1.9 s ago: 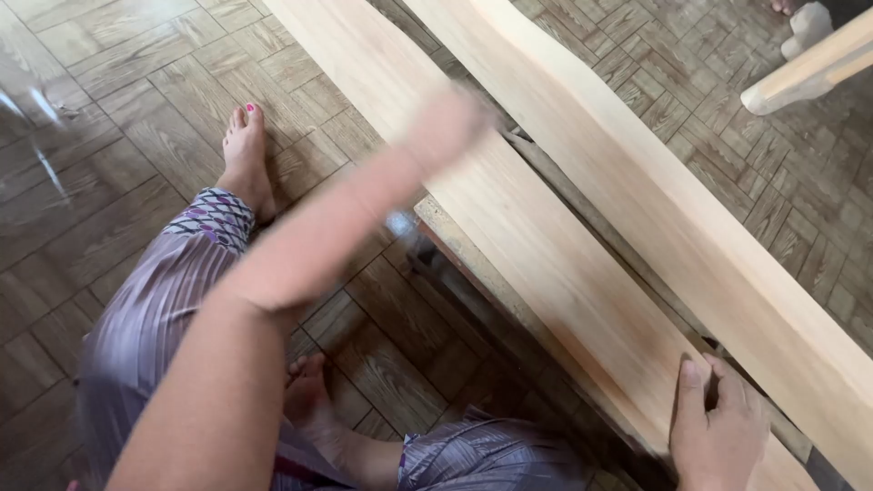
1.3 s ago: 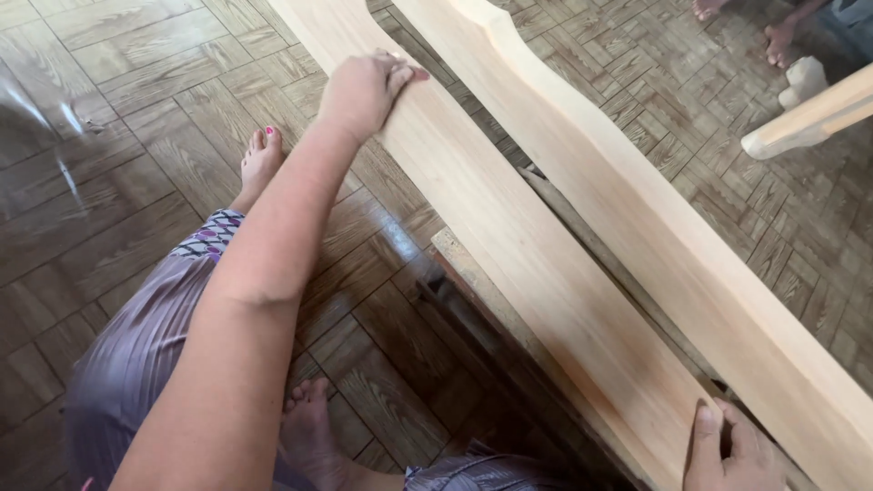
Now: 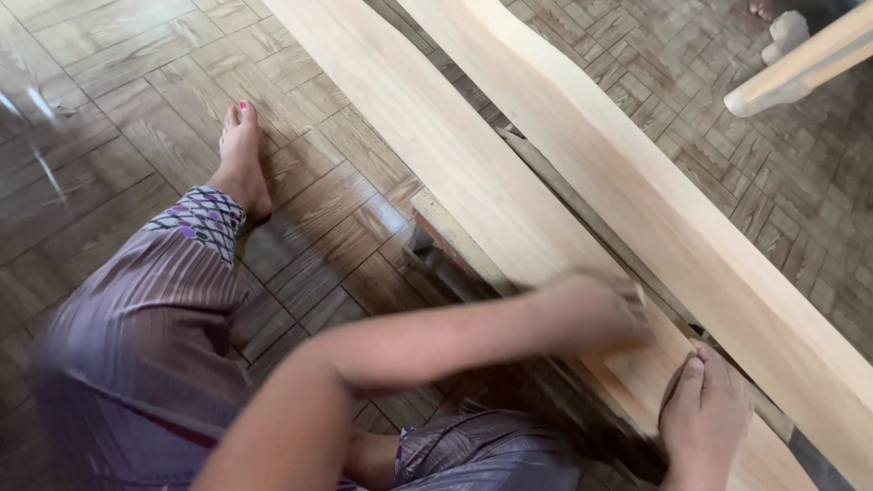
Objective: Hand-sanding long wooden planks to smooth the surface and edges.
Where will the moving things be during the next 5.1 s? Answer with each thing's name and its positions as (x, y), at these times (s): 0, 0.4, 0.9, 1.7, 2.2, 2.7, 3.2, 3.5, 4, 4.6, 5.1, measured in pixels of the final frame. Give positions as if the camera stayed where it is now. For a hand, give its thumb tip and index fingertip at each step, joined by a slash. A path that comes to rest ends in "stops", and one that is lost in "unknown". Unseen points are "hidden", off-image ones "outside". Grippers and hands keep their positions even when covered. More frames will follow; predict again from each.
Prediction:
small folded piece of reddish-brown sandpaper: (637, 303) (402, 56) (625, 314) (642, 330) (634, 233) (455, 80) (668, 347) (574, 218) (584, 225) (369, 72) (586, 305)
left hand: (615, 332)/(623, 345) (417, 61)/(404, 75) (575, 328)/(637, 348) (641, 357)/(650, 350) (601, 243)/(585, 251) (442, 105)/(483, 94) (682, 392)/(685, 381) (580, 249)/(581, 239) (582, 259)/(580, 271) (379, 79)/(386, 76) (563, 333)/(610, 348)
right hand: (698, 363)/(694, 344) (695, 354)/(691, 342) (710, 371)/(706, 347) (706, 361)/(699, 346) (716, 367)/(697, 347) (712, 364)/(701, 340) (726, 363)/(708, 344) (768, 388)/(733, 357) (755, 377)/(726, 352) (752, 379)/(724, 361) (742, 372)/(720, 359)

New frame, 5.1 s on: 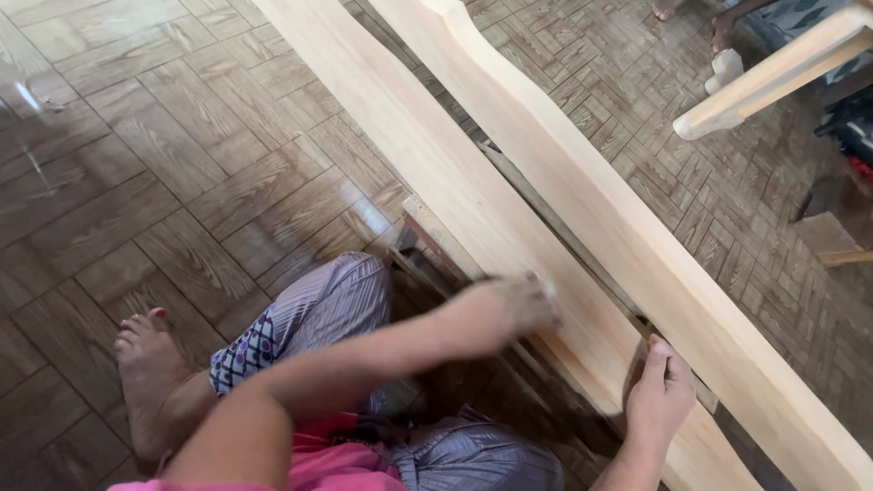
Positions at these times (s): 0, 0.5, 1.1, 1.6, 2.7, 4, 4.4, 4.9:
small folded piece of reddish-brown sandpaper: (544, 292) (484, 215) (405, 129) (600, 322) (419, 98) (438, 180) (331, 56) (603, 357)
left hand: (525, 315)/(563, 326) (470, 252)/(509, 229) (413, 147)/(417, 133) (587, 344)/(598, 334) (393, 126)/(442, 109) (426, 203)/(459, 195) (324, 56)/(329, 57) (591, 391)/(604, 388)
right hand: (663, 345)/(649, 337) (656, 348)/(644, 337) (646, 343)/(640, 340) (677, 353)/(648, 340) (680, 358)/(676, 343) (663, 356)/(651, 348) (658, 352)/(653, 349) (679, 355)/(647, 344)

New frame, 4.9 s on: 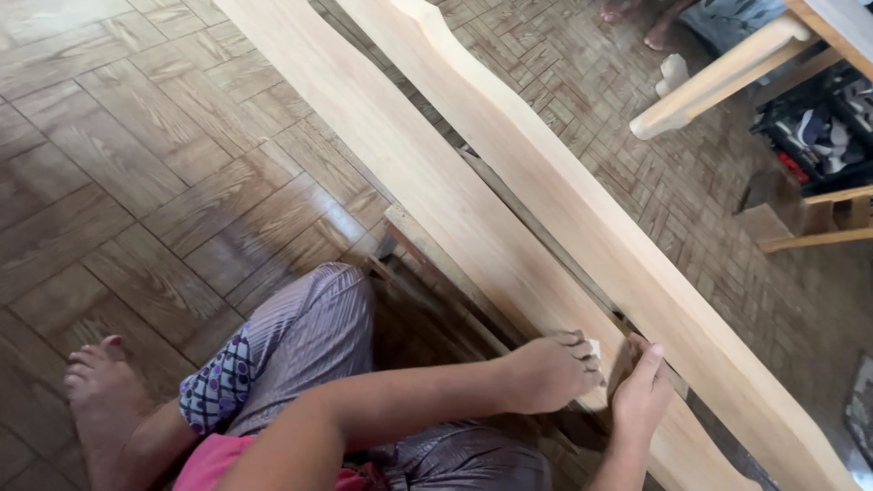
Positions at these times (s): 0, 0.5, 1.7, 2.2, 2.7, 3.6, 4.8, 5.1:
small folded piece of reddish-brown sandpaper: (591, 353) (354, 78) (513, 215) (452, 175) (565, 290) (684, 372) (643, 368) (588, 330)
left hand: (581, 388)/(592, 384) (371, 87)/(375, 88) (504, 246)/(513, 237) (452, 189)/(470, 195) (552, 317)/(568, 296) (515, 222)/(513, 192) (520, 225)/(512, 201) (514, 221)/(512, 200)
right hand: (662, 348)/(630, 338) (651, 343)/(625, 333) (645, 341)/(627, 334) (640, 343)/(625, 337) (598, 336)/(614, 322) (670, 370)/(679, 358) (633, 369)/(627, 364) (566, 340)/(562, 322)

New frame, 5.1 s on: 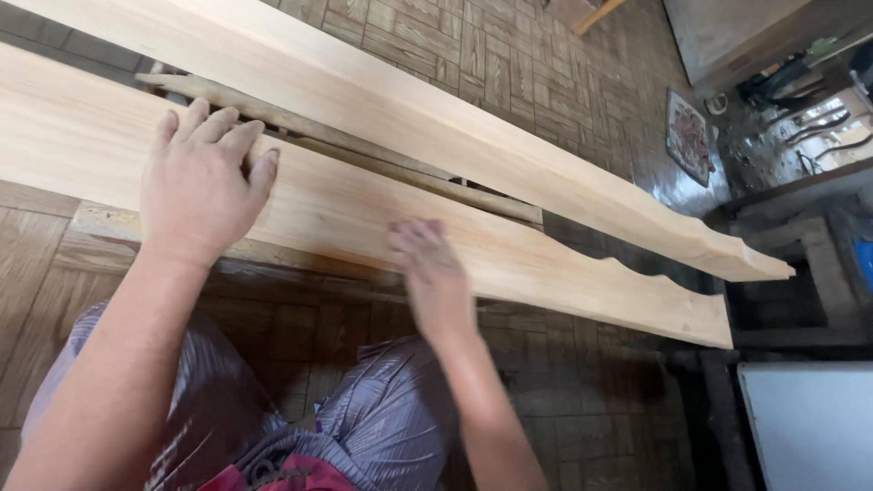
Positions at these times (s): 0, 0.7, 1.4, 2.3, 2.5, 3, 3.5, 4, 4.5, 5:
small folded piece of reddish-brown sandpaper: (419, 233) (500, 269) (485, 271) (406, 217) (529, 241) (443, 195) (599, 259) (484, 228) (528, 251) (336, 209)
left hand: (272, 153)/(257, 126) (273, 151)/(259, 126) (267, 149)/(253, 127) (266, 151)/(256, 127) (264, 149)/(255, 123) (262, 148)/(255, 126) (269, 153)/(262, 127) (269, 158)/(261, 129) (290, 159)/(270, 133) (332, 202)/(336, 200)
right hand: (402, 257)/(391, 238) (480, 286)/(478, 269) (458, 291)/(464, 272) (371, 237)/(370, 212) (525, 249)/(514, 235) (422, 202)/(413, 192) (601, 259)/(589, 254) (476, 242)/(467, 228) (526, 253)/(523, 240) (358, 196)/(339, 181)

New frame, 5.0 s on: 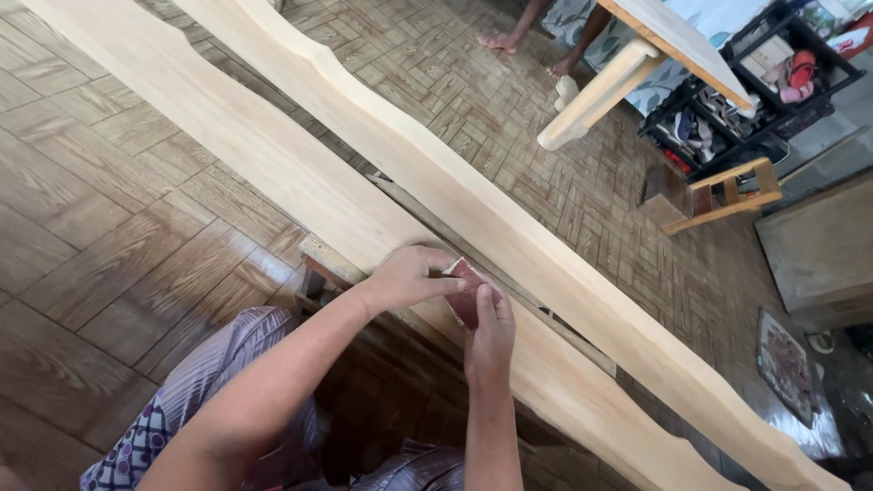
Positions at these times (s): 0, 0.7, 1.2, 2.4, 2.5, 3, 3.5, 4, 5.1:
small folded piece of reddish-brown sandpaper: (467, 291) (335, 183) (315, 181) (447, 266) (491, 313) (288, 136) (447, 283) (353, 191) (499, 330)
left hand: (470, 283)/(469, 284) (329, 190)/(345, 196) (293, 209)/(343, 185) (448, 299)/(457, 291) (488, 348)/(505, 336) (294, 147)/(311, 145) (454, 315)/(462, 308) (372, 218)/(370, 219) (490, 367)/(513, 351)
right hand: (486, 286)/(473, 273) (515, 313)/(521, 303) (514, 312)/(521, 301) (520, 312)/(523, 306) (525, 317)/(522, 306) (524, 316)/(518, 307) (531, 319)/(520, 306) (522, 313)/(522, 303) (523, 314)/(523, 307)

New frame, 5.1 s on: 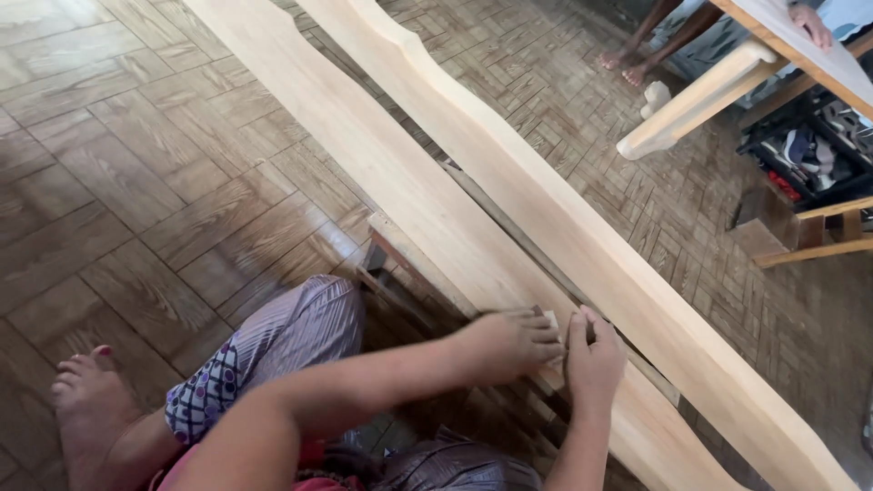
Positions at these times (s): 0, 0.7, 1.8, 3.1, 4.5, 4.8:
small folded piece of reddish-brown sandpaper: (551, 329) (524, 283) (532, 265) (374, 148) (405, 177) (374, 148)
left hand: (536, 365)/(564, 353) (511, 313)/(529, 298) (511, 285)/(511, 295) (364, 165)/(393, 158) (419, 198)/(419, 181) (382, 172)/(387, 157)

